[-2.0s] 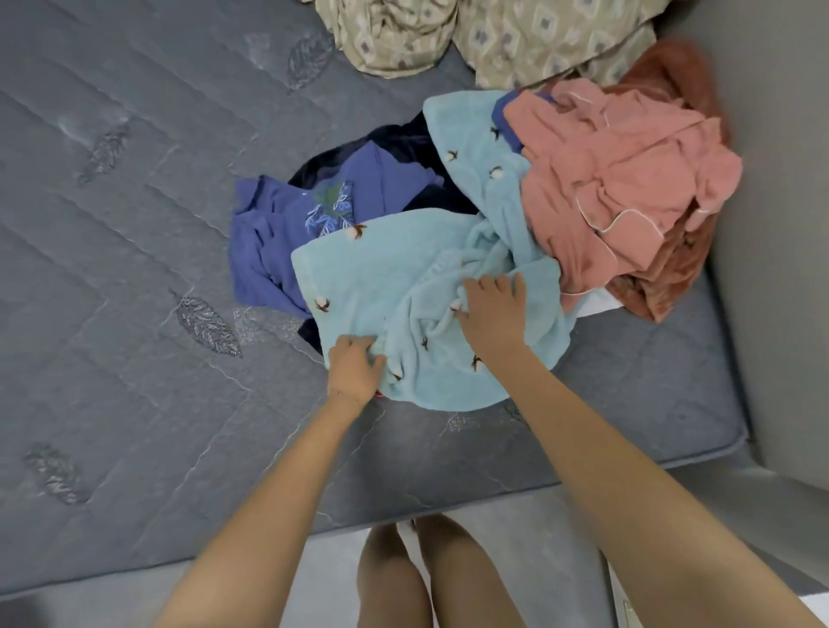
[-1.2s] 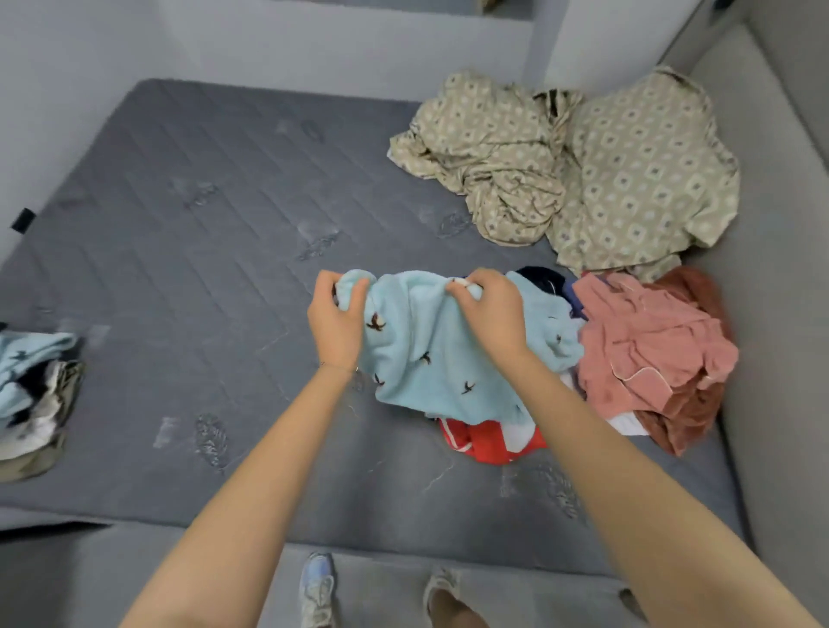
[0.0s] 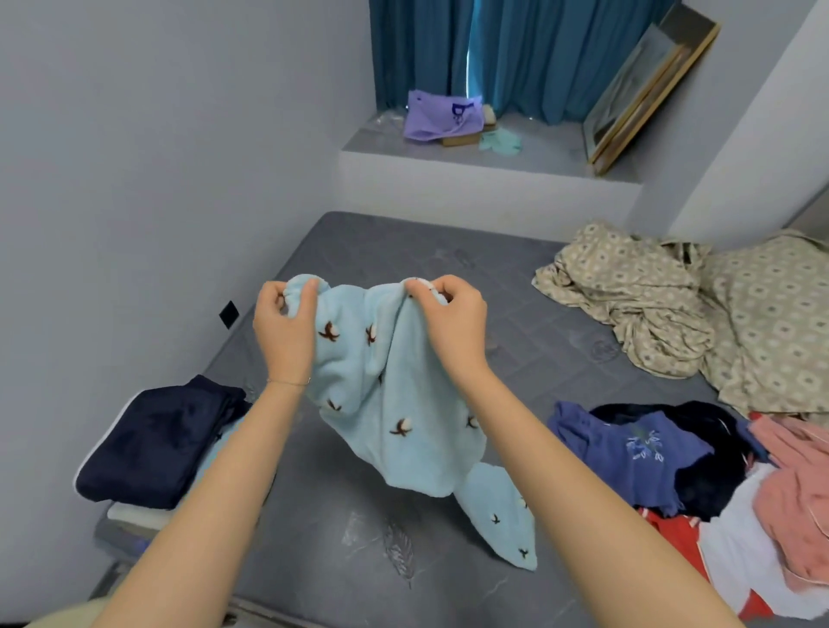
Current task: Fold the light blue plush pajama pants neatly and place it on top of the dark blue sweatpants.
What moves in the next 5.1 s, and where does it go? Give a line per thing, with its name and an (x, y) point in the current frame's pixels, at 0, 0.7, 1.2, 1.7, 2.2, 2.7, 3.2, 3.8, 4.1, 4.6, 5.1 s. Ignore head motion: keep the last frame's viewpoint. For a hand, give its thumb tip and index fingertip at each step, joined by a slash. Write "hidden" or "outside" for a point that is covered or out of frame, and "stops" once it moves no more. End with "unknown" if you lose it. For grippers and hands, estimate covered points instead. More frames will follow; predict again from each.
light blue plush pajama pants: (404, 401) (293, 353) (301, 407) (308, 409) (296, 390) (296, 364) (314, 378) (329, 369) (341, 333) (319, 241) (318, 257)
left hand: (312, 283)/(298, 306) (251, 222)/(240, 233) (315, 287)/(316, 295) (308, 295)/(309, 303) (284, 262)/(281, 273) (261, 208)/(266, 217) (249, 232)/(247, 239) (253, 235)/(252, 239) (269, 220)/(269, 227) (199, 69)/(193, 76) (221, 105)/(215, 113)
right hand: (413, 282)/(428, 310) (340, 269)/(344, 294) (362, 334)/(376, 340) (325, 315)/(324, 330) (301, 316)/(303, 315) (329, 351)/(345, 353) (374, 344)/(387, 352) (415, 332)/(419, 316) (422, 236)/(417, 230) (435, 89)/(438, 100) (455, 102)/(461, 116)

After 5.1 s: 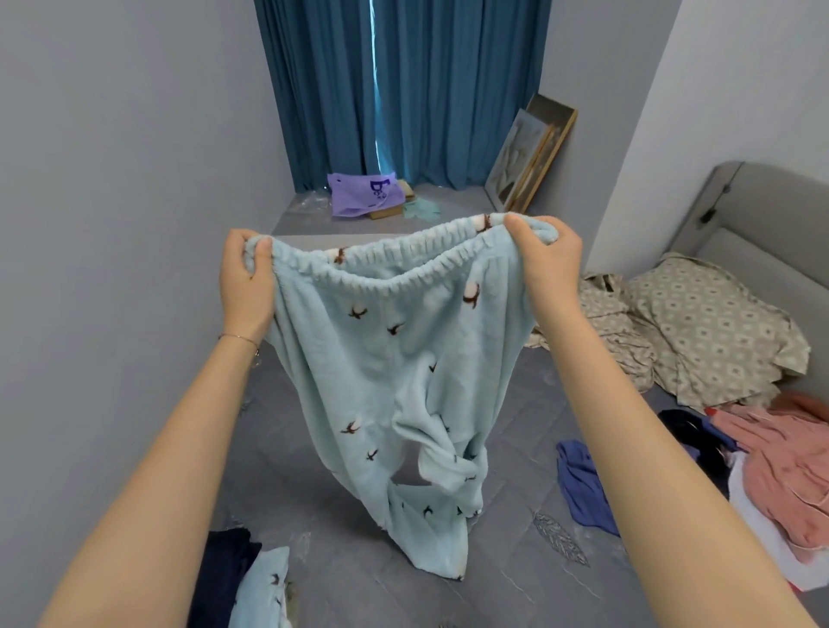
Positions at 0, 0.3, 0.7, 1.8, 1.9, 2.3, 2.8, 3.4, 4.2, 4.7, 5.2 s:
light blue plush pajama pants: (395, 375) (415, 403) (437, 460) (425, 453) (426, 452) (435, 449) (438, 442) (428, 447) (434, 477) (433, 465) (433, 485)
left hand: (264, 240)/(266, 251) (304, 278)/(302, 292) (338, 357)/(347, 363) (328, 298)/(336, 301) (330, 300)/(340, 303) (370, 348)/(360, 324) (384, 352)/(384, 356) (367, 338)/(364, 341) (432, 415)/(421, 408) (411, 379)/(414, 383) (436, 455)/(436, 406)
right hand: (511, 218)/(511, 226) (523, 257)/(530, 271) (507, 357)/(519, 365) (472, 396)/(470, 388) (469, 403)/(468, 396) (511, 353)/(513, 358) (495, 368)/(499, 373) (438, 402)/(457, 406) (443, 402)/(442, 408) (464, 413)/(471, 416) (449, 422)/(447, 426)

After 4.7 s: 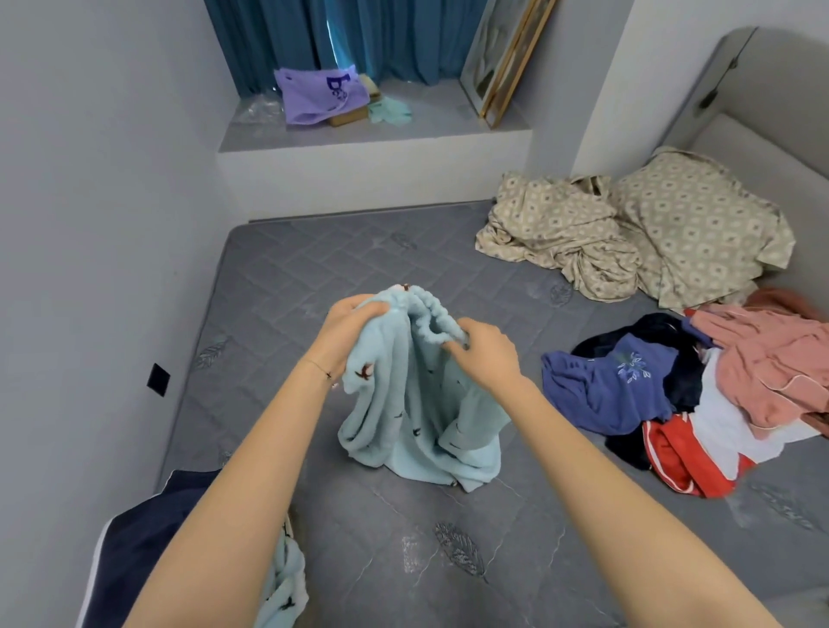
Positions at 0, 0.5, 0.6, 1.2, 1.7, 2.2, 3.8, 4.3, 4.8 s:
light blue plush pajama pants: (421, 395) (422, 415) (423, 413) (427, 416) (429, 406) (435, 408) (384, 405) (463, 423) (513, 431)
left hand: (390, 307)/(394, 311) (424, 384)/(421, 333) (427, 380)/(424, 346) (399, 356)/(387, 368) (416, 328)/(409, 329) (411, 313)/(450, 321) (340, 315)/(354, 306) (463, 360)/(460, 365) (527, 392)/(509, 401)
right hand: (451, 339)/(459, 341) (436, 349)/(434, 353) (436, 353)/(435, 356) (465, 358)/(485, 368) (427, 334)/(434, 346) (421, 331)/(416, 333) (491, 355)/(478, 349) (541, 362)/(522, 362) (586, 407)/(590, 418)

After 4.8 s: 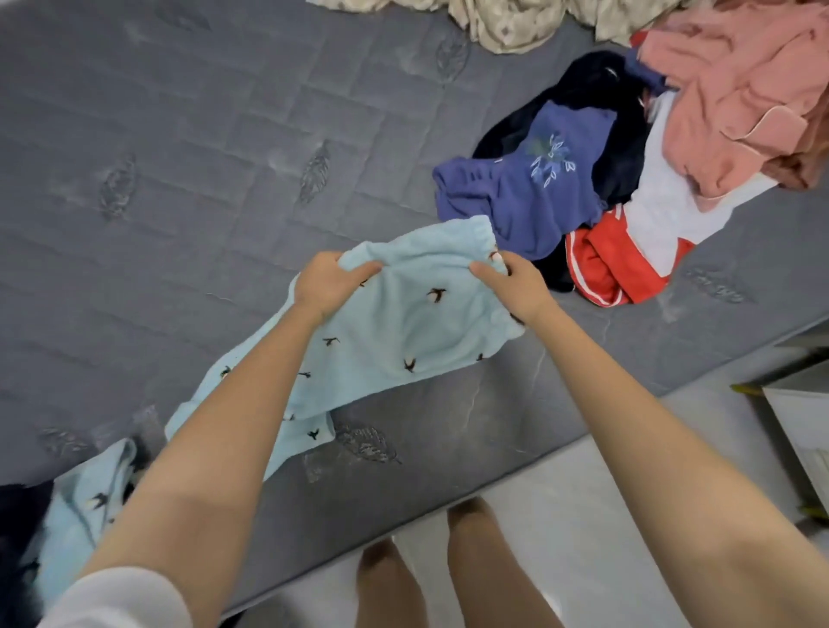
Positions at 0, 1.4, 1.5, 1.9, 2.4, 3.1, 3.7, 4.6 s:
light blue plush pajama pants: (369, 330) (352, 329) (345, 332) (329, 337) (324, 341) (320, 336) (317, 335) (361, 320)
left hand: (381, 263)/(361, 282) (230, 381)/(225, 395) (228, 377)/(221, 389) (230, 348)/(226, 361) (213, 393)/(219, 399) (196, 357)/(189, 373) (155, 344)/(160, 333) (399, 293)/(402, 280)
right hand: (470, 265)/(480, 278) (271, 373)/(265, 335) (263, 386)/(252, 355) (250, 360)/(243, 344) (282, 336)/(282, 338) (258, 332)/(248, 331) (241, 331)/(232, 294) (418, 272)/(403, 244)

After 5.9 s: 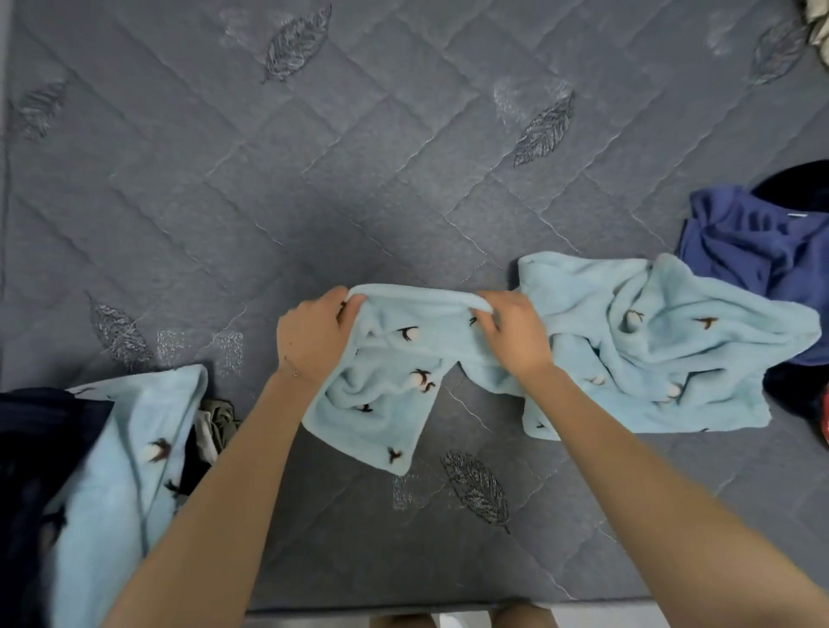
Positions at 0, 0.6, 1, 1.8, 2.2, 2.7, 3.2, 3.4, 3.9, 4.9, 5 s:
light blue plush pajama pants: (557, 352) (529, 332) (513, 329) (455, 319) (479, 311) (488, 317) (484, 324) (494, 317) (514, 330) (539, 338) (544, 340)
left hand: (355, 292)/(336, 321) (353, 309)/(305, 287) (279, 310)/(286, 292) (197, 226)/(191, 257) (290, 268)/(288, 248) (336, 347)/(334, 314) (350, 345)/(341, 347) (412, 320)/(404, 281) (526, 324)/(510, 278) (633, 339)/(622, 327) (656, 340)/(611, 293)
right hand: (477, 307)/(472, 301) (439, 274)/(452, 249) (350, 320)/(345, 273) (337, 229)/(359, 228) (375, 257)/(384, 218) (423, 263)/(430, 249) (441, 238)/(444, 222) (447, 266)/(466, 227) (605, 306)/(637, 271) (707, 316)/(704, 323) (707, 306)/(701, 316)

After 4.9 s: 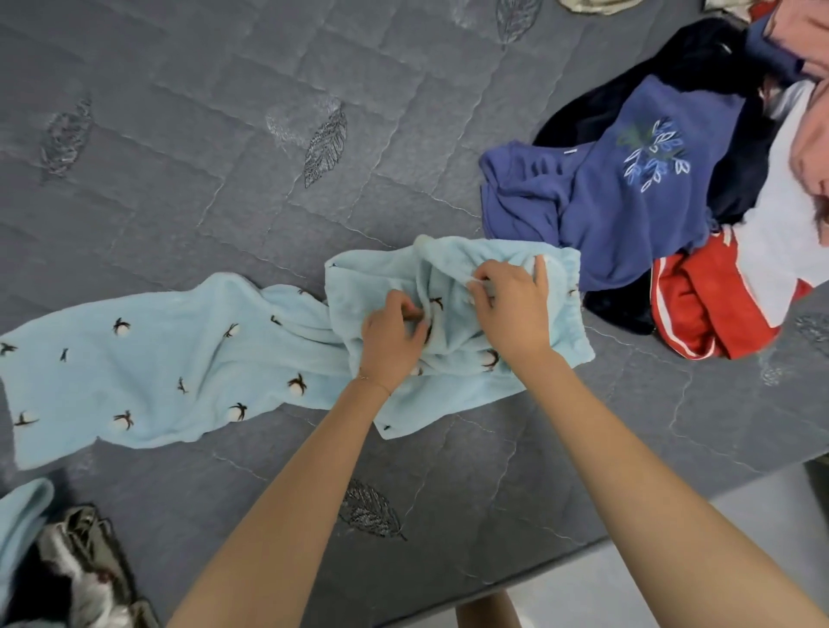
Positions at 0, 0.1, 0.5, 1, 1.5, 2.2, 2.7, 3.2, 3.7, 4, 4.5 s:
light blue plush pajama pants: (330, 350) (327, 351) (286, 362) (287, 362) (266, 367) (269, 365) (263, 365) (267, 359) (274, 360) (256, 363) (266, 359)
left hand: (428, 320)/(415, 312) (437, 316)/(397, 282) (342, 331)/(321, 286) (121, 372)/(99, 368) outside (99, 377)/(88, 420) (63, 403)/(76, 407) (84, 397)/(75, 375) (78, 408)/(94, 403) (65, 393)/(64, 419) (62, 350)/(65, 354)
right hand: (477, 278)/(479, 285) (459, 272)/(459, 282) (318, 300)/(321, 306) (304, 349)/(327, 309) (242, 346)/(238, 315) (258, 336)/(265, 324) (252, 315)/(253, 315) (194, 352)/(211, 329) (221, 410)/(212, 405) (152, 370)/(177, 370) (213, 314)/(226, 325)

